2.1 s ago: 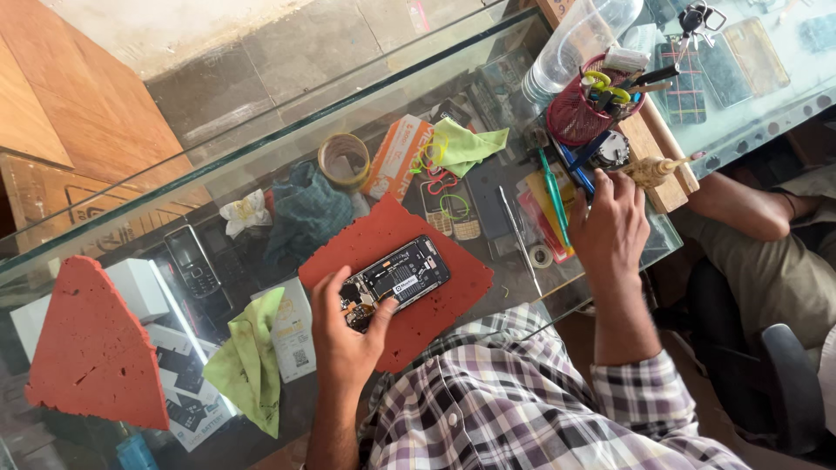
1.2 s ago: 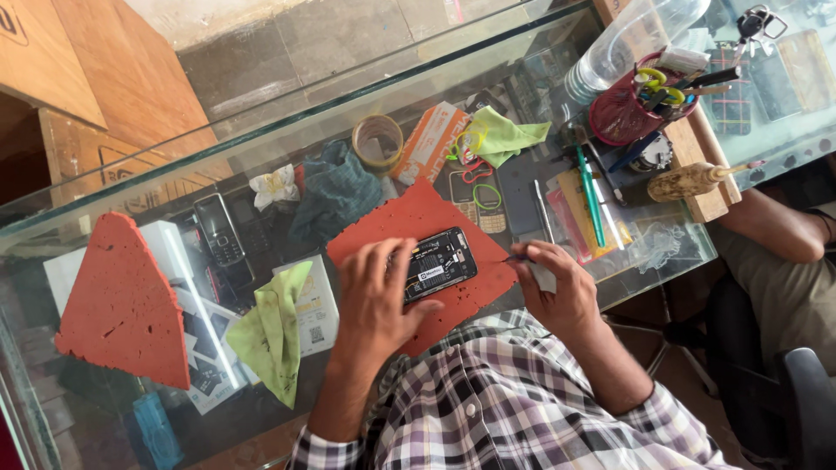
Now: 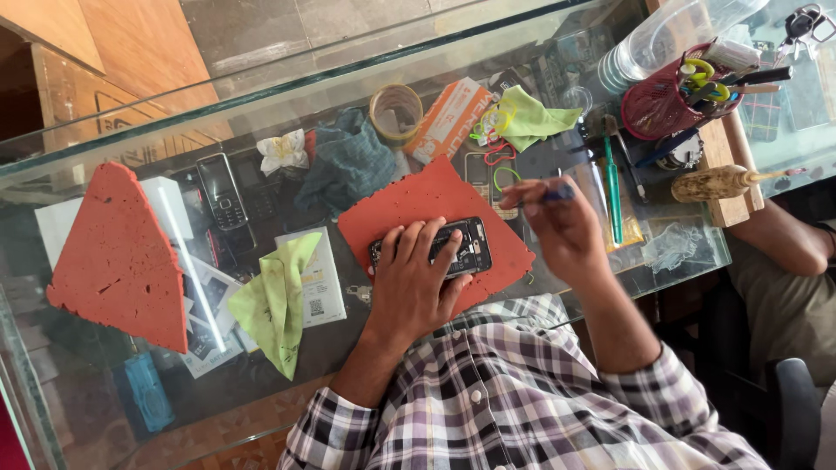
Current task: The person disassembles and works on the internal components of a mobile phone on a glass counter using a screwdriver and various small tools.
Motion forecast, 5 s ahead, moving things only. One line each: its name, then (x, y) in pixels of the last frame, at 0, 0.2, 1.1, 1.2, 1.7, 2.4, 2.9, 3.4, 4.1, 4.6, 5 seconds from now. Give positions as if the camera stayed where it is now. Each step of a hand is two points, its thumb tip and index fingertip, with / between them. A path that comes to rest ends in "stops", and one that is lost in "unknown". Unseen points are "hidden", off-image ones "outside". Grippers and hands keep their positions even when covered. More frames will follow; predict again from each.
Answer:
opened black smartphone: (430, 255) (431, 258) (433, 259) (432, 261) (436, 257) (441, 258) (436, 259) (434, 289) stops
blue precision screwdriver: (546, 196) (527, 212) (498, 220) (481, 231) (477, 223) (486, 214) (480, 225) (472, 234) (471, 236) (465, 225) (478, 217)
left hand: (467, 277)/(456, 233) (470, 282)/(468, 240) (476, 278)/(472, 239) (475, 279)/(470, 239) (473, 279)/(468, 236) (476, 277)/(471, 234) (476, 278)/(471, 234) (412, 409)/(441, 394) (376, 334)/(375, 336) (380, 344)/(379, 352) (394, 421)/(381, 430)
right hand: (527, 206)/(528, 197) (513, 223)/(548, 190) (485, 230)/(511, 218) (483, 234)/(500, 228) (477, 225)/(493, 204) (474, 224)/(494, 195) (485, 232)/(495, 209) (466, 238)/(479, 216) (473, 239)/(474, 222) (463, 227)/(468, 211) (473, 223)/(480, 198)

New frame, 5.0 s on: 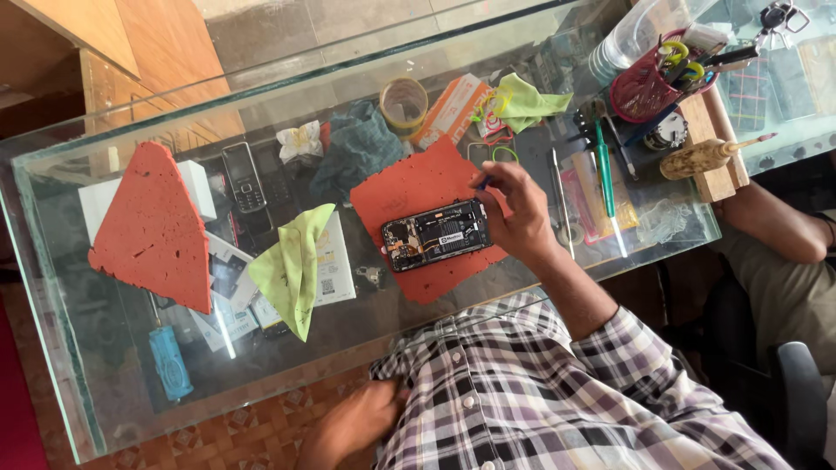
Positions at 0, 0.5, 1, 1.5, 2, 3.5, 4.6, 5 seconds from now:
blue precision screwdriver: (483, 184) (506, 186) (523, 195) (512, 201) (503, 206) (497, 197) (533, 197) (518, 200)
left hand: (401, 393)/(389, 404) (471, 213)/(465, 203) (472, 220)/(472, 219) (447, 189)/(438, 192) (419, 201)/(427, 184) (490, 267)/(477, 222) (473, 194)/(464, 191) (433, 192)/(428, 183)
right hand: (479, 192)/(484, 164) (504, 194)/(525, 161) (512, 209)/(549, 178) (505, 216)/(534, 187) (496, 211)/(506, 193) (502, 204)/(516, 171) (526, 211)/(564, 175) (514, 214)/(545, 186)

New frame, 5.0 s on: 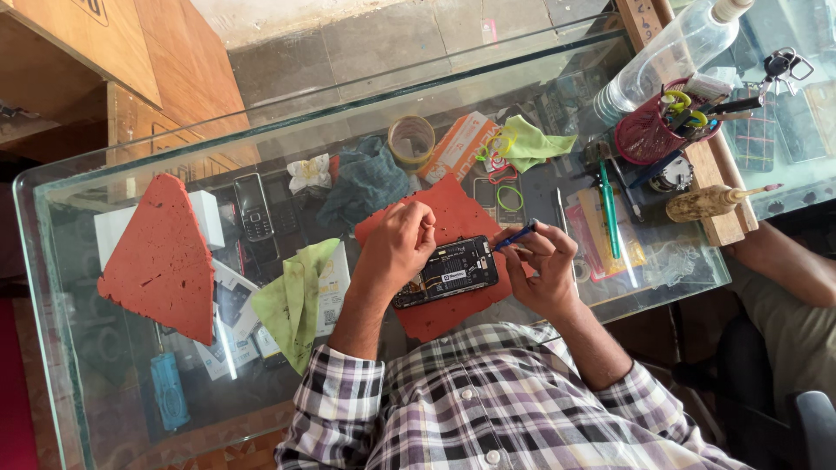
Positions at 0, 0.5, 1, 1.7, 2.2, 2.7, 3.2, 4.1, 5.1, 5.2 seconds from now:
blue precision screwdriver: (513, 238) (502, 248) (498, 243) (483, 250) (487, 247) (490, 243) (499, 237) (469, 318) (523, 261) (518, 263)
left hand: (431, 228)/(426, 220) (438, 226)/(433, 221) (466, 274)/(446, 242) (470, 299)/(458, 255) (471, 296)/(460, 255) (470, 295)/(459, 257) (471, 297)/(459, 257) (482, 254)/(479, 252) (430, 220)/(430, 212) (428, 224)/(426, 214)
right hand: (510, 251)/(538, 226) (492, 256)/(513, 235) (492, 252)/(508, 227) (485, 253)/(493, 242) (481, 252)/(493, 228) (494, 250)/(494, 222) (488, 251)/(499, 220) (483, 325)/(468, 307) (515, 271)/(550, 243) (511, 270)/(547, 253)

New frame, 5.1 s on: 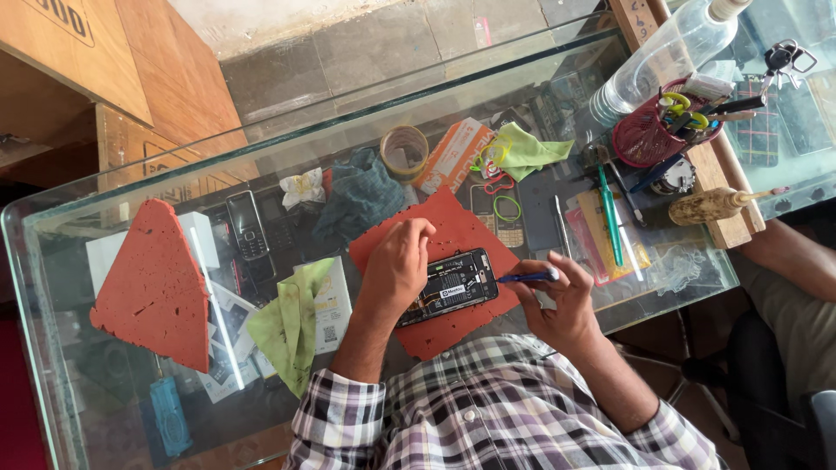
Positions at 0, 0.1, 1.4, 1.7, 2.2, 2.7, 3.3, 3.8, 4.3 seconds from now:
blue precision screwdriver: (525, 277) (520, 278) (483, 263) (484, 264) (471, 268) (482, 325) (491, 345) (501, 253) (499, 259)
left hand: (428, 237)/(427, 229) (426, 242)/(423, 232) (471, 310)/(452, 273) (472, 309)/(453, 274) (472, 308)/(454, 273) (469, 308)/(452, 271) (462, 315)/(452, 270) (462, 313)/(455, 280) (464, 313)/(456, 280)
right hand: (517, 286)/(552, 259) (512, 285)/(549, 269) (476, 270)/(484, 247) (479, 268)/(493, 246) (495, 272)/(486, 244) (484, 309)/(460, 296) (490, 340)/(470, 327) (498, 268)/(525, 242) (497, 273)/(516, 251)

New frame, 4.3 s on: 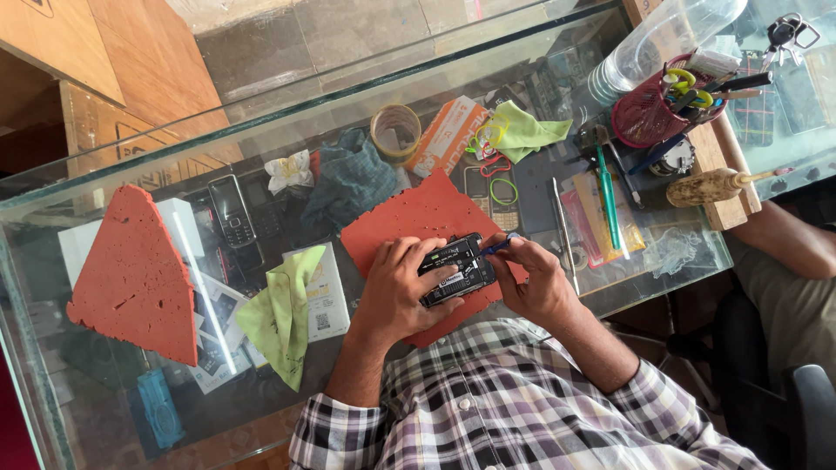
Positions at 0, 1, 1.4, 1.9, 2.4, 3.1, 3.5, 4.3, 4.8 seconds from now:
blue precision screwdriver: (496, 247) (478, 249) (486, 244) (504, 241) (535, 233) (514, 265) (510, 272) (490, 284) (498, 268)
left hand: (462, 303)/(453, 269) (460, 301)/(452, 268) (460, 302)/(451, 269) (463, 290)/(451, 265) (471, 258)/(468, 257) (499, 307)/(463, 238) (502, 300)/(462, 238) (502, 283)/(467, 237) (497, 280)/(462, 237)
right hand: (495, 261)/(514, 238) (478, 265)/(489, 245) (481, 253)/(498, 232) (505, 249)/(523, 225) (526, 247)/(559, 213) (509, 277)/(539, 251) (508, 281)/(533, 260) (500, 292)/(499, 283) (498, 277)/(506, 260)

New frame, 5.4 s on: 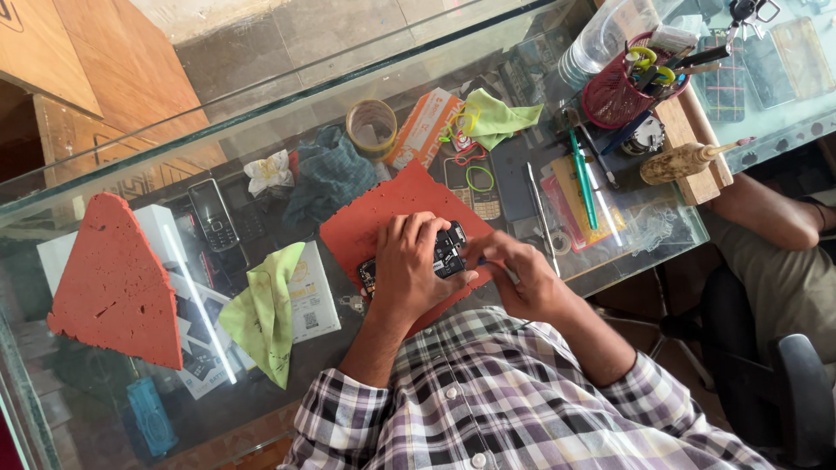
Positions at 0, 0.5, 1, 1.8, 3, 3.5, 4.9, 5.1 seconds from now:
blue precision screwdriver: (481, 260) (490, 248) (496, 243) (533, 226) (452, 243) (513, 239) (496, 255) (494, 262)
left hand: (485, 276)/(443, 227) (485, 277)/(445, 228) (486, 285)/(444, 228) (471, 271)/(468, 265) (553, 337)/(553, 278) (448, 286)/(415, 229) (466, 280)/(456, 280) (460, 270)/(446, 277)
right hand: (486, 267)/(487, 248) (477, 267)/(497, 233) (492, 267)/(515, 228) (517, 242)/(561, 204) (468, 266)/(446, 224) (506, 250)/(519, 222) (488, 269)/(518, 243) (485, 274)/(513, 250)

